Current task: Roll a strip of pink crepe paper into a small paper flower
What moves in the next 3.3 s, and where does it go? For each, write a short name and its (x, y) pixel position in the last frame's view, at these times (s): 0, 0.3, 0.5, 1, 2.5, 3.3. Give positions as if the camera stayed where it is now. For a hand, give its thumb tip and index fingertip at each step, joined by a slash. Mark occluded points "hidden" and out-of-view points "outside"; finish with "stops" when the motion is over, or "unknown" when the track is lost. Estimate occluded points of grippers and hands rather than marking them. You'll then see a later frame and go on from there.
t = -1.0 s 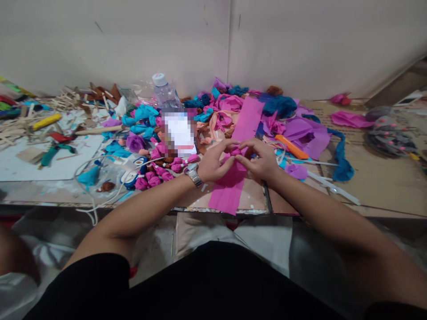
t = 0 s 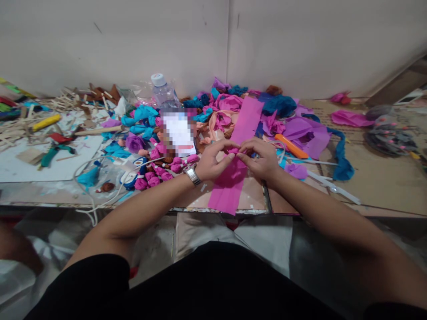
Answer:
small pink crepe paper flower: (234, 155) (235, 158) (235, 160) (237, 159) (240, 149) (238, 146)
right hand: (237, 156)/(238, 154) (239, 155)/(240, 155) (238, 156)/(240, 156) (238, 154)/(243, 151) (242, 147)/(242, 143) (242, 147)/(244, 135)

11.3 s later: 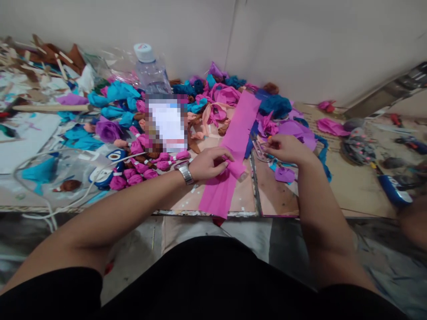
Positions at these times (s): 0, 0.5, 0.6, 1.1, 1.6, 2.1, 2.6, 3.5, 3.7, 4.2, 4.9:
thin white tape roll: (262, 148) (262, 148) (262, 148) (265, 140) (255, 148) (251, 152) (237, 153) (238, 144) (242, 137) (251, 135) (250, 134)
right hand: (266, 148)/(267, 148) (262, 157)/(260, 137) (263, 158)/(261, 136) (261, 149)/(262, 126) (261, 138)/(278, 107) (250, 163)/(249, 139) (240, 165)/(235, 140) (245, 149)/(242, 150) (249, 147)/(245, 143) (262, 133)/(252, 135) (259, 133)/(249, 136)

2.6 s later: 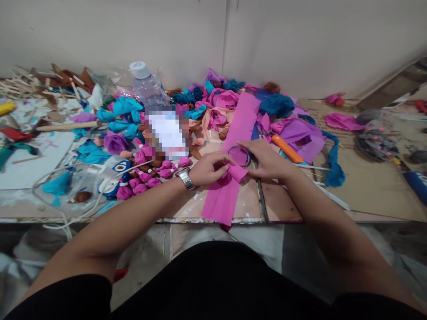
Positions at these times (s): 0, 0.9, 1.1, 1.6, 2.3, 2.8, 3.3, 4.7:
thin white tape roll: (239, 156) (239, 148) (243, 140) (251, 138) (250, 137) (249, 137) (248, 135) (239, 143)
left hand: (228, 167)/(234, 165) (229, 168)/(234, 165) (229, 168)/(234, 165) (229, 167)/(234, 166) (229, 168)/(234, 165) (229, 167)/(234, 165) (228, 162)/(233, 156) (233, 167)/(238, 161)
right hand: (242, 169)/(236, 144) (246, 153)/(243, 154) (250, 151)/(245, 147) (262, 136)/(252, 138) (259, 136)/(249, 140) (259, 142)/(249, 139) (250, 145)/(244, 142) (235, 162)/(236, 142)

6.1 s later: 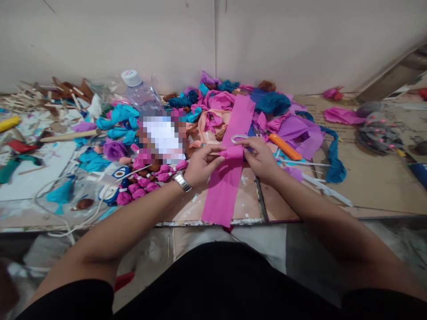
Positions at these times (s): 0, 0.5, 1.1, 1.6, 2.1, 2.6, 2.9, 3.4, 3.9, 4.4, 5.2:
small pink crepe paper flower: (232, 154) (234, 158) (234, 162) (234, 163) stops
thin white tape roll: (241, 140) (242, 142) (240, 144) (239, 150) (239, 153) (239, 154) (239, 154) (238, 154) (238, 153) (239, 147) (235, 144)
left hand: (225, 159)/(225, 150) (227, 162)/(230, 154) (223, 160)/(231, 156) (224, 161)/(231, 156) (226, 163)/(233, 158) (227, 164)/(232, 158) (227, 164)/(233, 157) (224, 164)/(234, 158) (224, 164)/(233, 159) (226, 163)/(230, 154) (229, 169)/(234, 159)
right hand: (243, 149)/(235, 145) (248, 145)/(241, 140) (243, 149)/(236, 149) (242, 151)/(235, 152) (242, 152)/(234, 153) (240, 154)/(232, 154) (240, 154)/(232, 154) (240, 155)/(232, 154) (240, 154)/(233, 153) (247, 148)/(239, 151) (229, 164)/(230, 153)

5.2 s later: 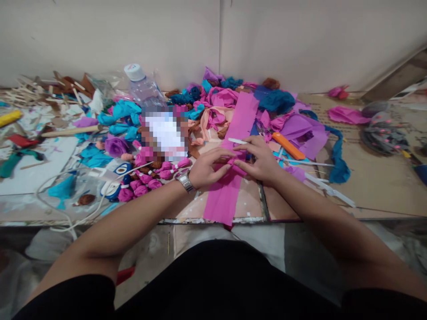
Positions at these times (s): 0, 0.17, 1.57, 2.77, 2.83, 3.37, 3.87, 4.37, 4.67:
small pink crepe paper flower: (236, 164) (236, 164) (237, 163) (233, 162) (234, 161) (234, 157) stops
thin white tape roll: (239, 142) (239, 141) (243, 138) (252, 141) stops
left hand: (232, 167)/(237, 157) (233, 167)/(238, 156) (231, 164)/(233, 156) (232, 162)/(231, 156) (232, 161)/(230, 156) (229, 158)/(229, 154) stops
right hand: (232, 162)/(233, 151) (233, 161)/(233, 150) (238, 154)/(239, 152) (231, 163)/(235, 157) (231, 162)/(235, 156) (231, 161)/(236, 156) (230, 162)/(233, 153) (232, 158)/(232, 154) (232, 157)/(232, 155)

